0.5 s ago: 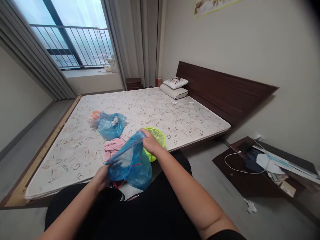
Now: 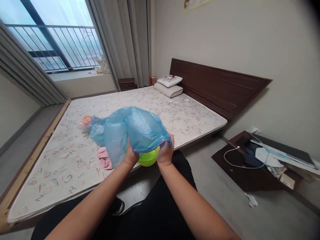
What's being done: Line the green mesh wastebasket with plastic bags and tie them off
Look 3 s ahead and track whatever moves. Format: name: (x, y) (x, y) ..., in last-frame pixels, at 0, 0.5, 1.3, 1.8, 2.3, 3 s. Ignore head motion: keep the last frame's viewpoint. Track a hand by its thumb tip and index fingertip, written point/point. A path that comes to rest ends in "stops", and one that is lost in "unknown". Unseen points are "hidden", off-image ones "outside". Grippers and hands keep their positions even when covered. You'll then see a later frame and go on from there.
blue plastic liner bag: (136, 131) (150, 143) (151, 151) (145, 147) (142, 162) (145, 156)
right hand: (166, 139)/(163, 134) (169, 148)/(168, 148) (166, 150)/(166, 148) (167, 151)/(169, 149) (164, 152)/(163, 152) (167, 146)/(166, 141)

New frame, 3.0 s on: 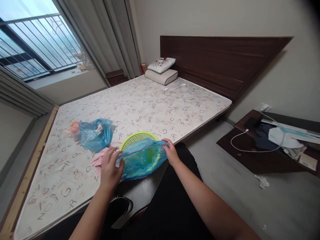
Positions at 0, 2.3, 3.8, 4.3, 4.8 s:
green mesh wastebasket: (141, 154) (140, 152) (136, 147) (138, 143) (132, 151)
blue plastic liner bag: (142, 159) (140, 149) (139, 147) (140, 143) (134, 150)
left hand: (122, 158)/(122, 152) (125, 146)/(128, 143) (152, 167)/(151, 169) (121, 151)/(121, 152) (118, 160)/(114, 161)
right hand: (163, 145)/(162, 140) (162, 143)/(162, 146) (158, 144)/(157, 145) (157, 143)/(157, 135) (154, 145)/(155, 140)

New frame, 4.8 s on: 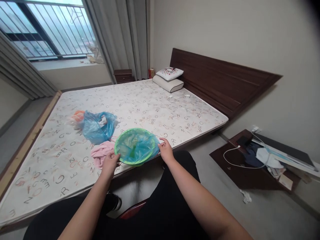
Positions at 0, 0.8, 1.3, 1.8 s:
green mesh wastebasket: (135, 147) (131, 151) (132, 153) (130, 156)
blue plastic liner bag: (138, 147) (130, 149) (125, 153) (118, 157)
left hand: (122, 153)/(118, 153) (114, 157)/(115, 155) (114, 161)/(113, 159) (114, 159)/(110, 161)
right hand: (157, 145)/(158, 140) (131, 158)/(130, 158) unknown

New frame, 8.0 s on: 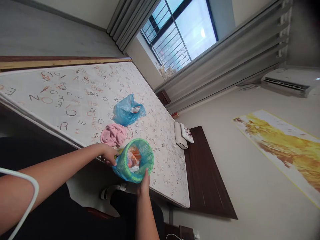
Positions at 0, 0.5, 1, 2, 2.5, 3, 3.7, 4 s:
green mesh wastebasket: (134, 161) (133, 168) (134, 168) (130, 156) (133, 153) (134, 150) stops
blue plastic liner bag: (136, 162) (134, 170) (137, 168) (131, 156) (135, 152) (136, 151) stops
left hand: (114, 167)/(116, 163) (124, 160)/(120, 158) (125, 154)/(122, 153) (128, 140)/(129, 134) (127, 148)/(133, 144) (132, 149)/(134, 144) (124, 164)/(133, 158) (125, 164)/(130, 157)

